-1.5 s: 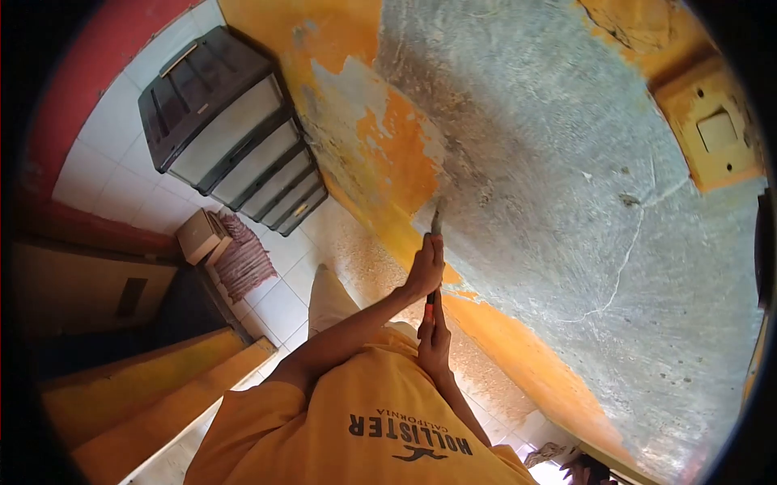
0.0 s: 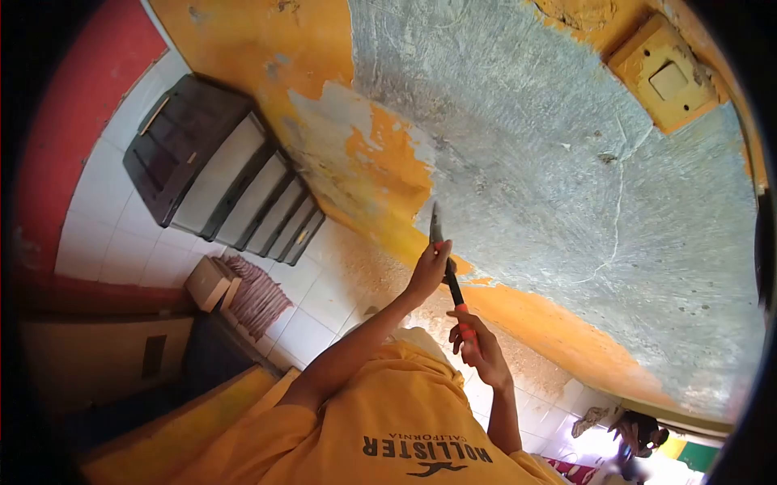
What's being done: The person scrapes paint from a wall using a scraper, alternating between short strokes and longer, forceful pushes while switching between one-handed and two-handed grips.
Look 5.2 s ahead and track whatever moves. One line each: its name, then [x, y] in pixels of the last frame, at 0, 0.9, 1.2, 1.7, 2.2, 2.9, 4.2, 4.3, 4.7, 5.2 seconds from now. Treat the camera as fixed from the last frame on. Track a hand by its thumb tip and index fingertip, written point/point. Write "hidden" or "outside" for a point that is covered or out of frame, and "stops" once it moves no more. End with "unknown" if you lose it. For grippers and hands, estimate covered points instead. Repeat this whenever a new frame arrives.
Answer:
black scraper with orange handle: [450, 276] [481, 204] [446, 186] [442, 200] [439, 198] [455, 227] [439, 284] [445, 275] [450, 238] [417, 242]
left hand: [447, 240]/[448, 253] [512, 173]/[483, 184] [481, 147]/[466, 172] [477, 160]/[466, 185] [479, 151]/[467, 178] [489, 185]/[472, 204] [453, 268]/[439, 268] [463, 253]/[449, 258] [468, 205]/[461, 222] [430, 225]/[431, 240]
right hand: [456, 341]/[456, 308] [518, 249]/[503, 289] [405, 213]/[437, 271] [378, 247]/[435, 281] [349, 256]/[410, 289] [409, 271]/[428, 295] [456, 324]/[454, 294] [449, 325]/[447, 303] [433, 285]/[450, 294] [402, 269]/[415, 275]

